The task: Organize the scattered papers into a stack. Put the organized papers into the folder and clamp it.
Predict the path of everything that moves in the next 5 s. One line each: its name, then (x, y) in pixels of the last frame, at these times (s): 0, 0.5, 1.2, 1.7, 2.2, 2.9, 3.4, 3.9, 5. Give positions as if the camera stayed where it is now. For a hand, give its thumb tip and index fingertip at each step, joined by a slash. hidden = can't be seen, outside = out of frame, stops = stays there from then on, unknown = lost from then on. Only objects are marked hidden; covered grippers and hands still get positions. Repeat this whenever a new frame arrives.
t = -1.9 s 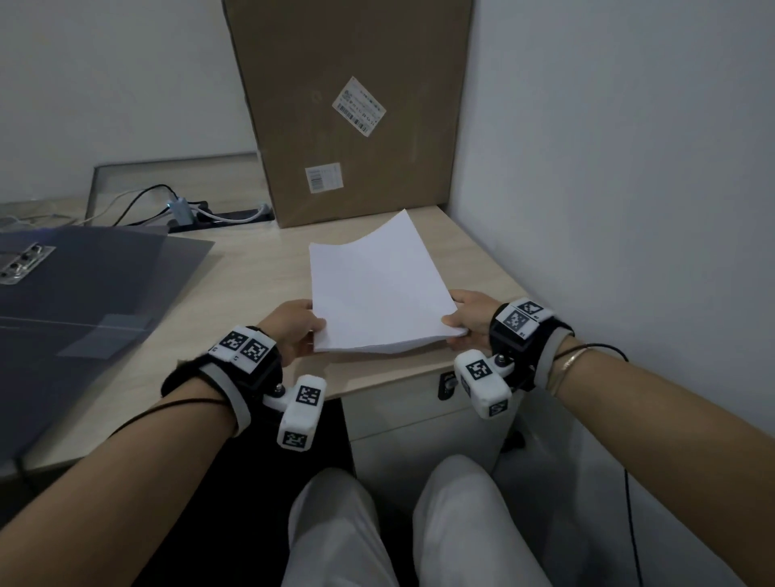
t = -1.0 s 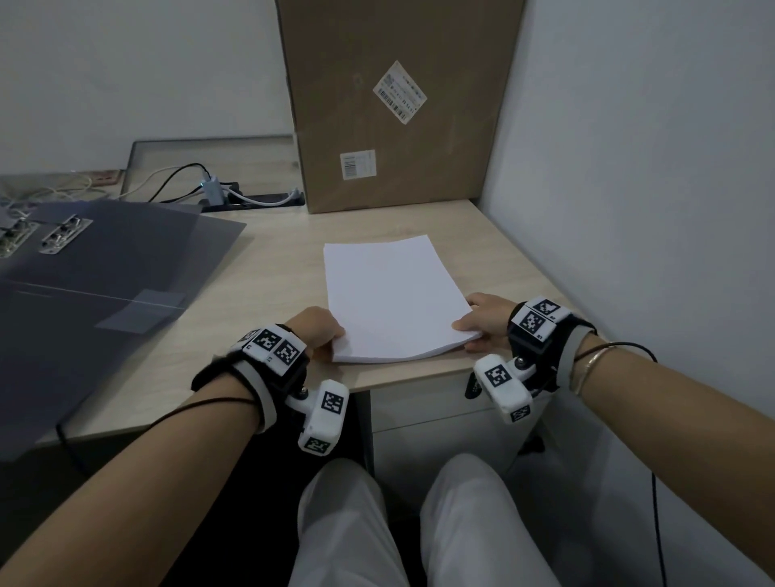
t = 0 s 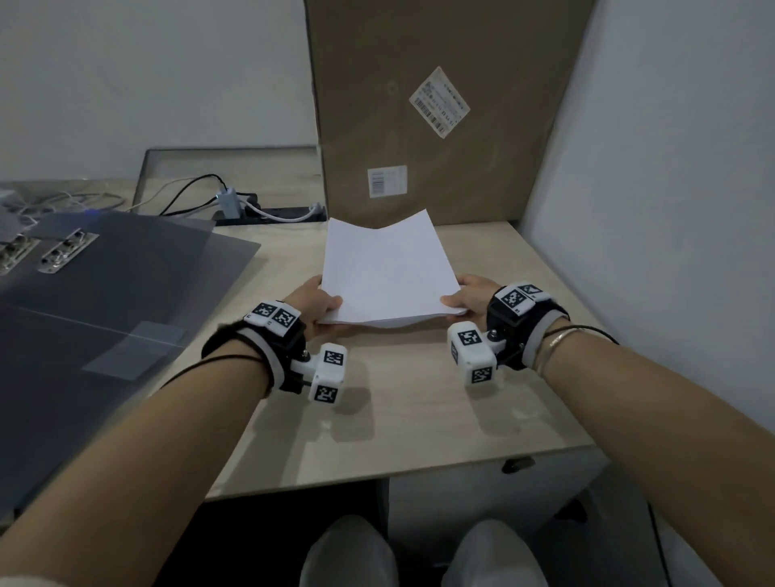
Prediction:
thick stack of white paper: (386, 271) (381, 271) (374, 270) (374, 270) (374, 270) (374, 270) (374, 270) (374, 270) (373, 231)
gray folder with metal clamps: (87, 324) (87, 324) (80, 306) (258, 321) (315, 384) (331, 395) (326, 386) stops
left hand: (341, 300)/(338, 283) (278, 286)/(256, 265) (224, 247)/(235, 228) (354, 311)/(392, 275) (343, 377)/(349, 332) (348, 428)/(345, 388) (324, 319)/(324, 312) (344, 269)/(330, 278) (328, 255)/(330, 238)
right hand: (444, 302)/(443, 290) (433, 278)/(444, 272) (378, 265)/(371, 272) (420, 221)/(402, 264) (482, 377)/(471, 342) (521, 416)/(523, 418) (492, 310)/(500, 308) (429, 286)/(445, 277) (416, 304)/(432, 302)

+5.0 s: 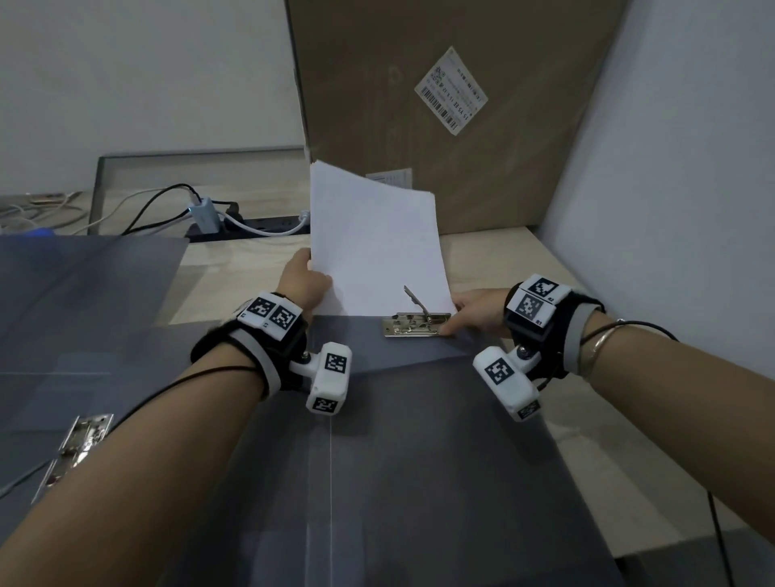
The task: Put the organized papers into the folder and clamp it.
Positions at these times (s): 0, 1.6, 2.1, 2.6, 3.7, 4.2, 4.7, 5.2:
thick stack of white paper: (378, 260) (243, 231) (217, 293) (195, 301) (219, 360) stops
thin bundle of white sheets: hidden hidden hidden hidden (250, 286) (267, 243) (424, 402) (451, 514)
left hand: (323, 281)/(324, 259) (234, 273)/(232, 258) (198, 304)/(192, 304) (195, 308)/(187, 312) (193, 307)/(199, 299) (196, 298)/(207, 267) (304, 384)/(317, 398) (326, 493)/(343, 504)
right hand: (430, 341)/(447, 332) (362, 292)/(361, 277) unknown

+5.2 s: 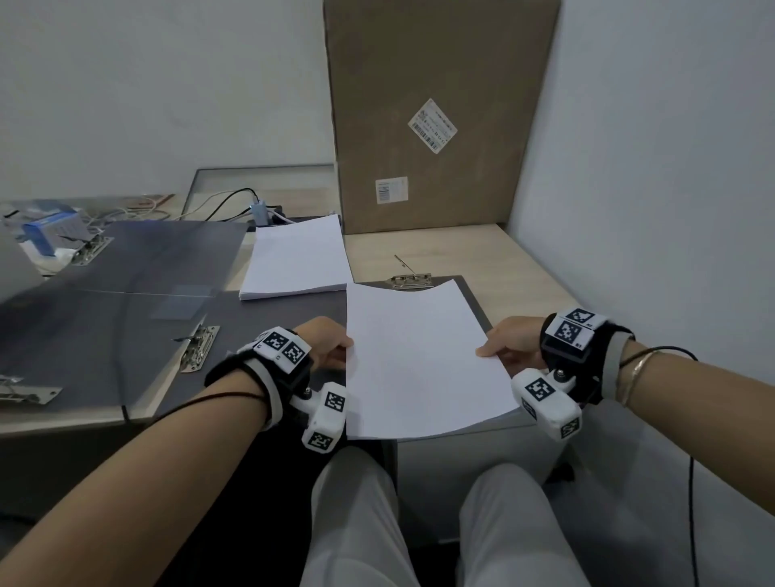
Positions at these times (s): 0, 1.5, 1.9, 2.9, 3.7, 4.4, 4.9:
thin bundle of white sheets: (421, 356) (420, 349) (420, 345) (429, 339) (431, 340) stops
left hand: (347, 345)/(358, 347) (357, 345)/(359, 341) (355, 343)/(359, 340) (364, 335)/(368, 330) (363, 317)/(363, 317) (366, 325)/(371, 315) (366, 327)/(371, 313)
right hand: (480, 358)/(481, 360) (428, 261)/(426, 252) (442, 272)/(446, 263) (442, 269)/(439, 256) (420, 270)/(419, 251) (415, 271)/(396, 259) (406, 275)/(397, 278)

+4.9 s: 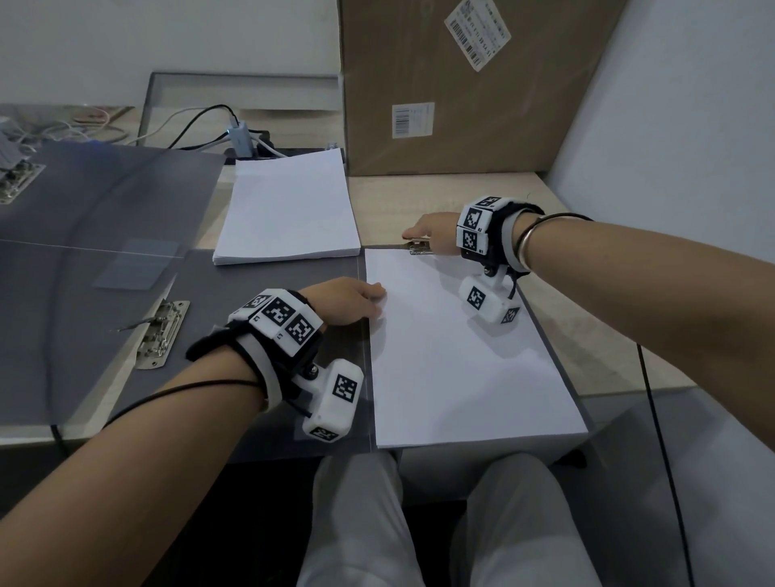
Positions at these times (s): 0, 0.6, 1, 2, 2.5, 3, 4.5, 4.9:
thin bundle of white sheets: (461, 339) (457, 343) (456, 343) (458, 345) (474, 345) (497, 345) stops
thin bundle of white sheets: hidden hidden hidden hidden hidden hidden (284, 190) (290, 172)
left hand: (377, 311)/(383, 290) (381, 322)/(386, 292) (377, 312)/(386, 295) (379, 304)/(377, 284) (395, 324)/(398, 307) (301, 234)/(301, 222) (234, 220)/(242, 205) (223, 224)/(233, 199)
right hand: (429, 241)/(415, 242) (437, 245)/(419, 259) (438, 250)/(437, 258) (491, 256)/(489, 237) (515, 298)/(527, 276) (432, 220)/(441, 214) (330, 236)/(347, 244) (359, 190)/(362, 194)

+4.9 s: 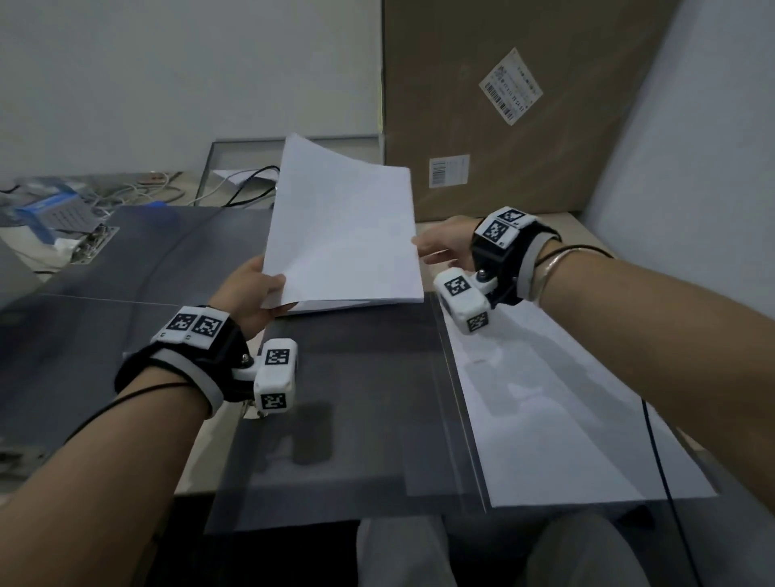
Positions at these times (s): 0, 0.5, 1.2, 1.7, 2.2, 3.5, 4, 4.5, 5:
gray folder with metal clamps: (446, 387) (446, 387) (446, 387) (446, 387) (457, 417) (595, 408) (592, 402) stops
thin bundle of white sheets: (345, 230) (393, 256) (396, 377) (387, 398) (400, 409) (499, 394) (496, 389) (495, 379) (481, 385)
left hand: (284, 281)/(292, 257) (312, 322)/(324, 302) (269, 360)/(282, 348) (256, 380)/(254, 365) (277, 389)/(267, 390) (392, 339)/(390, 364) (390, 327)/(388, 343) (381, 319)/(385, 340) (382, 320)/(384, 339)
right hand: (409, 243)/(412, 247) (463, 286)/(459, 275) (471, 383)/(472, 376) (459, 397)/(462, 394) (476, 403)/(483, 400) (583, 404)/(592, 403) (581, 404)/(588, 403) (585, 404)/(573, 398) (559, 407)/(566, 404)

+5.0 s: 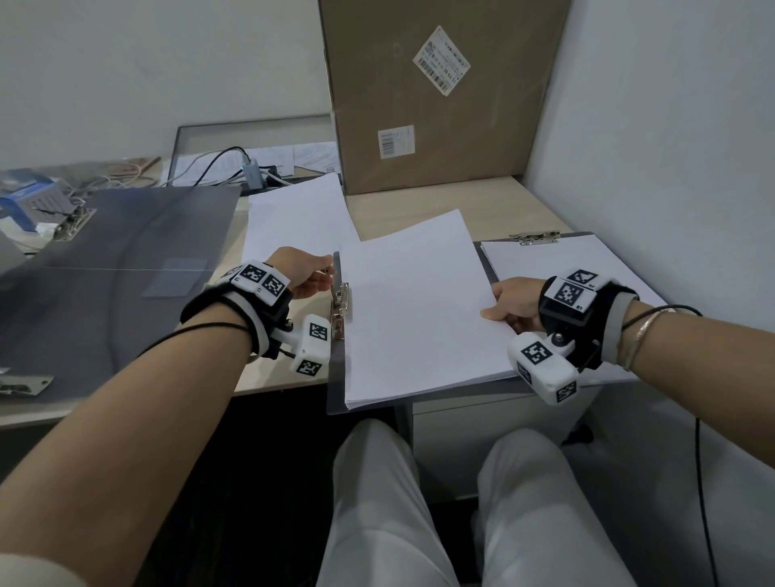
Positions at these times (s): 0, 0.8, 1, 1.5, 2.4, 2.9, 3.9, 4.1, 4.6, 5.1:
gray folder with metal clamps: (499, 303) (496, 302) (495, 302) (495, 303) (495, 303) (498, 306) (491, 303) (476, 301) (495, 271) (503, 280)
thin bundle of white sheets: (418, 309) (417, 313) (418, 314) (418, 315) (416, 317) (415, 316) (413, 302) (415, 280) (476, 317) (527, 348)
left hand: (331, 259)/(333, 274) (335, 261)/(340, 276) (338, 269)/(338, 282) (339, 276)/(337, 287) (348, 331)/(320, 335) (346, 332)/(330, 337) (350, 291)/(349, 294) (368, 235)/(366, 230) (545, 191)/(520, 169) (495, 294)/(474, 285)
right hand: (481, 319)/(486, 316) (479, 315)/(489, 311) (479, 315)/(489, 310) (481, 311)/(503, 311) (482, 316)/(490, 313) (474, 321)/(498, 318) (669, 335)/(696, 334) (660, 331)/(657, 319) (631, 276)/(602, 269) (598, 314)/(587, 310)

